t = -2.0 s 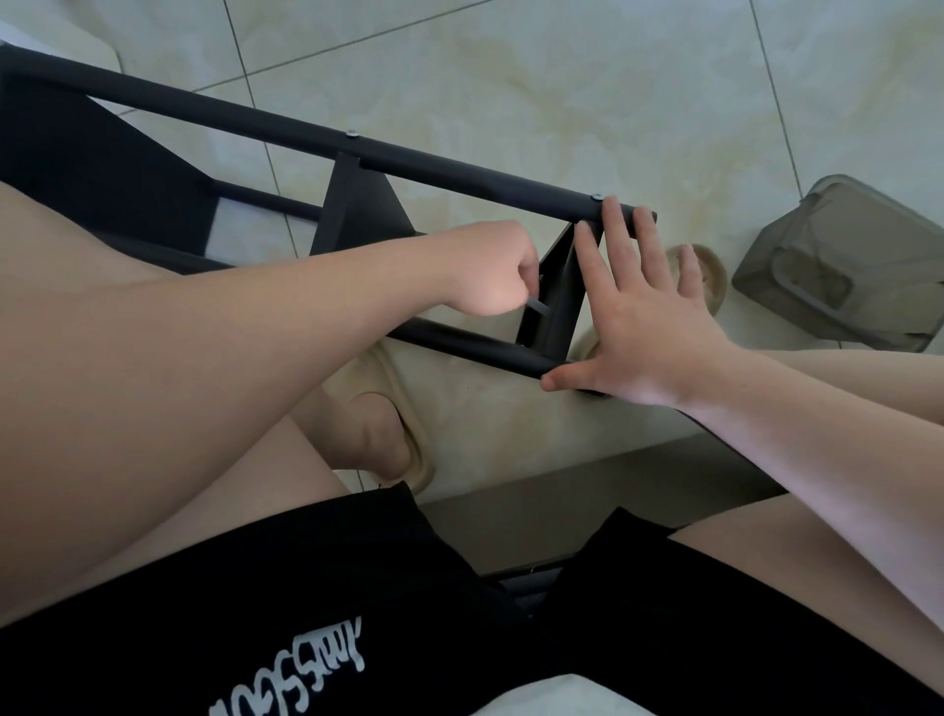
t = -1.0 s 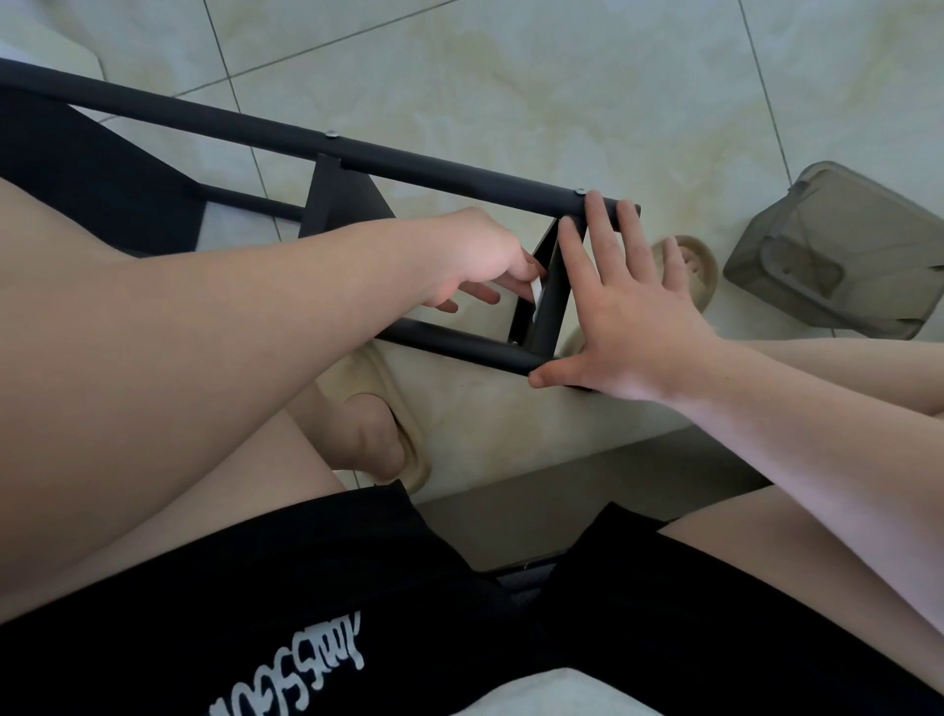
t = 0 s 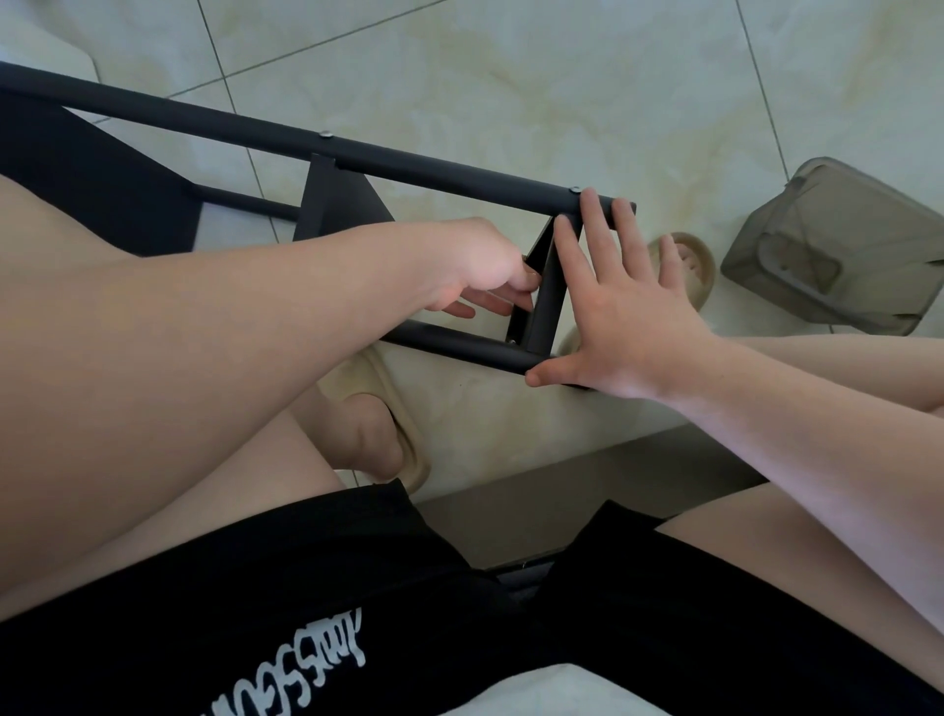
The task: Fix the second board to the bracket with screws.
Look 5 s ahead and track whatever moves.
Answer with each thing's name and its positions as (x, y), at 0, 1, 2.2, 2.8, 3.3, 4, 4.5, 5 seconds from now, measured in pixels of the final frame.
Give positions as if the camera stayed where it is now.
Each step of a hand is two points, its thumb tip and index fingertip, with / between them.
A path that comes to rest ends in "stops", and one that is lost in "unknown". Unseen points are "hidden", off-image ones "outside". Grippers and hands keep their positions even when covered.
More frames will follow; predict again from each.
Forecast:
small silver wrench: (534, 292) (521, 307) (520, 310) (532, 290) (535, 288) (529, 300) (525, 305) (522, 310)
left hand: (536, 278)/(537, 288) (506, 289)/(514, 299) (501, 302)/(519, 313) (538, 273)/(538, 274) (537, 271)/(540, 277) (517, 288)/(528, 296) (512, 291)/(524, 299) (502, 298)/(513, 305)

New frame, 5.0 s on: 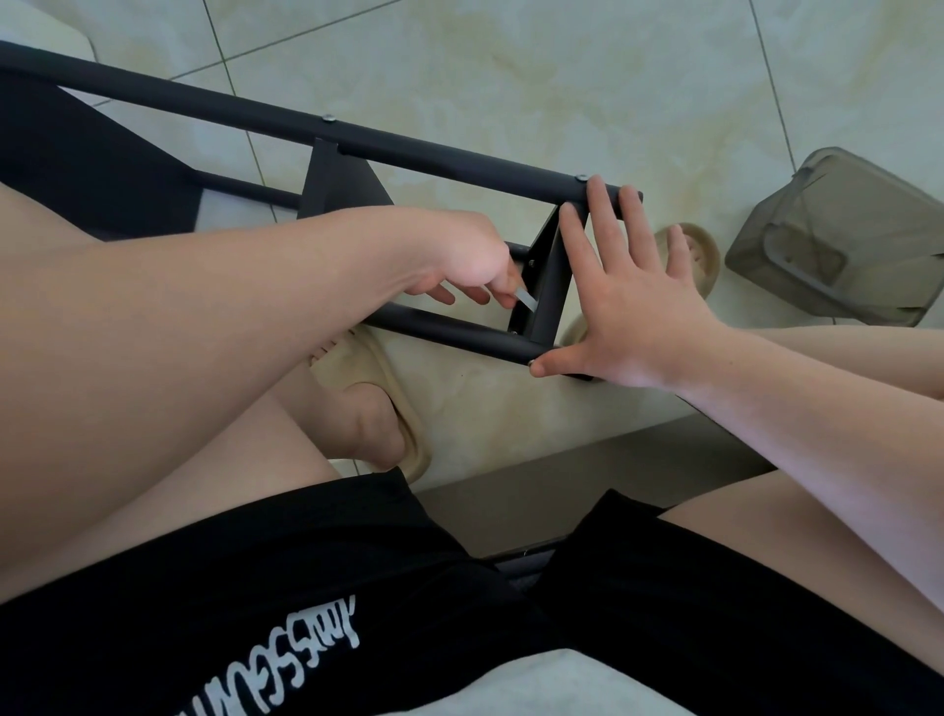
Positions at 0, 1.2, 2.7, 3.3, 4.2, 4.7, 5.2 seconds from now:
small silver wrench: (525, 298) (524, 295) (536, 286) (534, 287) (526, 296) (519, 304) (505, 303)
left hand: (505, 285)/(517, 293) (507, 286)/(524, 292) (536, 273)/(536, 278) (524, 275)/(533, 283) (515, 278)/(521, 288) (495, 295)/(506, 308) (470, 286)/(469, 300)

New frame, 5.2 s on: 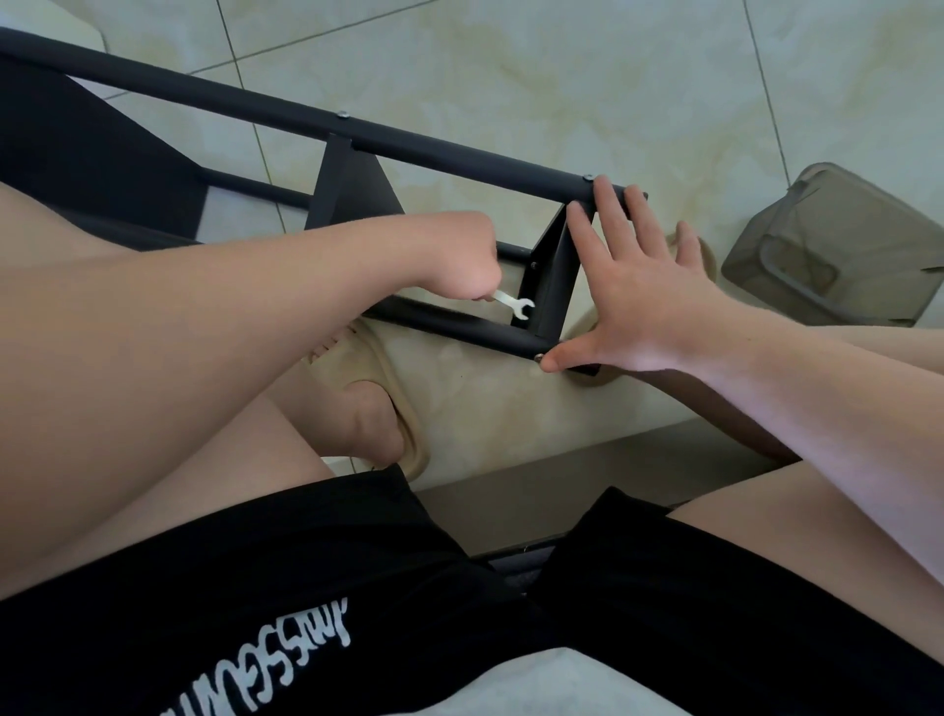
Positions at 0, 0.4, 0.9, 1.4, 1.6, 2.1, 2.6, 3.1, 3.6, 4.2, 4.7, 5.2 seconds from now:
black three-tier shelf rack: (352, 185) (363, 263) (316, 174) (307, 36) (344, 16) (358, 54) (360, 3) (373, 31) stops
small silver wrench: (510, 301) (510, 116) (471, 114) outside (460, 53) (466, 126) (471, 99) (496, 138) (515, 131) (518, 122) (517, 124) (511, 132)
left hand: (477, 283)/(475, 297) (452, 117)/(461, 138) (421, 122)/(439, 107) outside (429, 44)/(434, 50) (438, 129)/(444, 125) (465, 90)/(473, 91) (481, 128)/(489, 128) (516, 114)/(515, 124) (516, 114)/(518, 117) (515, 113)/(516, 121) (507, 125)/(509, 129)
right hand: (534, 359)/(576, 200) (569, 231)/(607, 176) (560, 215)/(600, 171) (526, 85)/(563, 28) (542, 109)/(566, 78) (533, 166)/(549, 144) (526, 138)/(530, 30) (510, 171)/(521, 57) stops

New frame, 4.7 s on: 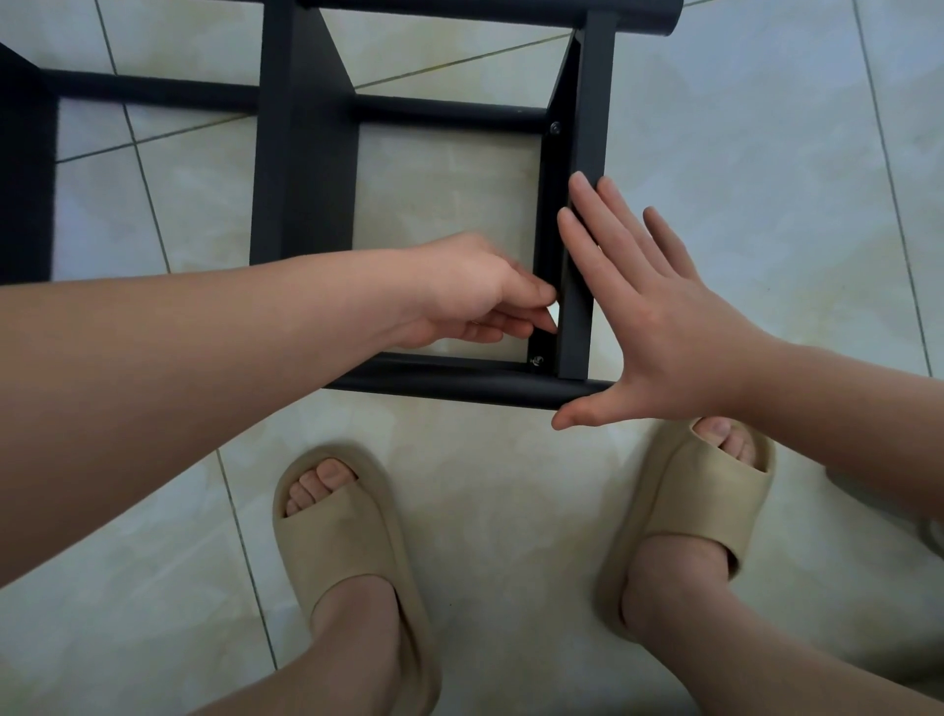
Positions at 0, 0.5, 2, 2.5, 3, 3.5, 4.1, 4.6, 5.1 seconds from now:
small silver wrench: (553, 310) (543, 319) (541, 328) (543, 314) (547, 306) (549, 315) (541, 324) (531, 336) (530, 349)
left hand: (552, 293)/(553, 304) (536, 307)/(539, 316) (532, 308)/(545, 313) (539, 301)/(542, 296) (542, 289)/(547, 295) (544, 298)/(547, 306) (527, 312)/(535, 320) (511, 333)/(519, 339) (505, 354)/(516, 362)

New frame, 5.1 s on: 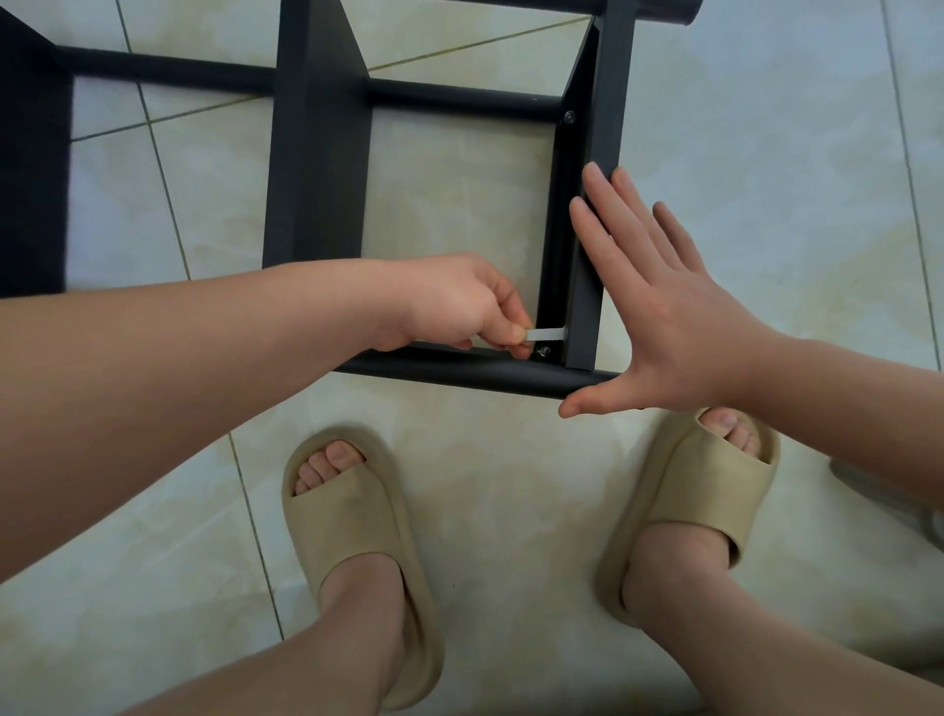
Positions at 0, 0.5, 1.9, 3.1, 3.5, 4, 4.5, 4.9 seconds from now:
black three-tier shelf rack: (319, 179) (320, 178) (319, 180) (318, 181) (311, 183) (274, 187) (286, 166) (408, 198)
small silver wrench: (541, 335) (555, 304) (558, 302) (544, 323) (536, 329) (320, 187) (327, 261) (465, 296)
left hand: (516, 339)/(526, 348) (544, 289)/(555, 296) (556, 284)/(554, 293) (524, 321)/(527, 325) (511, 321)/(515, 338) (278, 163)/(287, 179) (291, 248)/(296, 268) (435, 286)/(434, 302)
right hand: (545, 401)/(576, 201) (545, 400)/(573, 203) (547, 402)/(574, 204) (547, 401)/(575, 205) (559, 413)/(573, 207) (469, 350)/(441, 277) (451, 376)/(465, 362) (592, 387)/(596, 377)

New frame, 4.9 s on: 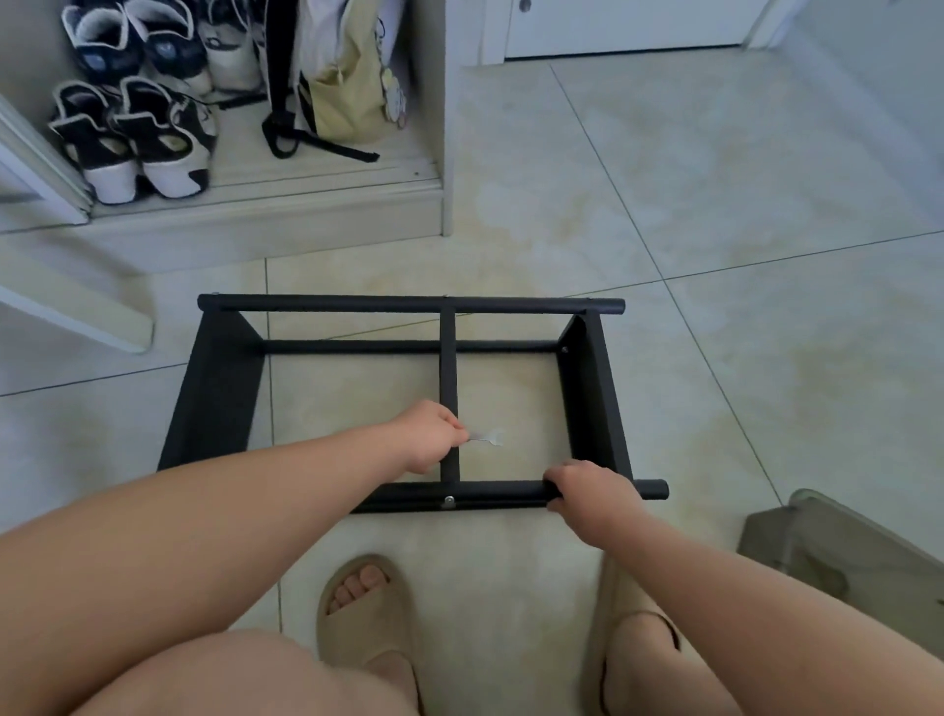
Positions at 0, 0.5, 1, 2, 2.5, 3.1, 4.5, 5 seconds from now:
black three-tier shelf rack: (448, 391) (488, 404) (478, 395) (475, 397) (468, 394) stops
small silver wrench: (479, 437) (481, 427) (459, 452) (472, 443) (465, 442) (463, 454) (455, 474) (456, 441)
left hand: (464, 432)/(464, 440) (460, 426)/(463, 432) (441, 447)/(450, 450) (473, 435)/(473, 438) (467, 430)/(466, 432) (461, 443)/(463, 451) (444, 480)/(447, 486) (446, 440)/(455, 443)
right hand: (550, 494)/(552, 490) (525, 505)/(534, 424) (473, 512)/(482, 405) (467, 505)/(481, 405) (457, 504)/(472, 404) stops

